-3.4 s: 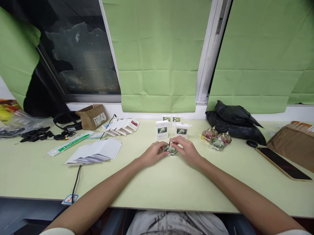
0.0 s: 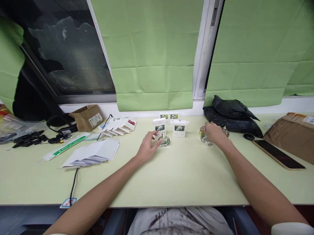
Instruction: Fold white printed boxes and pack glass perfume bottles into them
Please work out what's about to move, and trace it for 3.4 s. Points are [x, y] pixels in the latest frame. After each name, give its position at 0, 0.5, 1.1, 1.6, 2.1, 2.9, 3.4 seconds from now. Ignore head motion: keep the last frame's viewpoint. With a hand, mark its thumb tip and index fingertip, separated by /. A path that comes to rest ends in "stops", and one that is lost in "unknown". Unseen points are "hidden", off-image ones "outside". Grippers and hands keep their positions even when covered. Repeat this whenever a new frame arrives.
green glass perfume bottle: [207, 139] [192, 143] [175, 151] [173, 152] [171, 150] stops
left hand: [160, 140]/[159, 133] [158, 139]/[156, 139] [171, 154]/[170, 148] [172, 158]/[171, 152] [169, 154]/[168, 150] stops
right hand: [207, 129]/[206, 128] [192, 134]/[190, 134] [175, 143]/[173, 145] [172, 144]/[170, 146] [203, 132]/[206, 137] [193, 134]/[191, 135] [178, 142]/[173, 141]

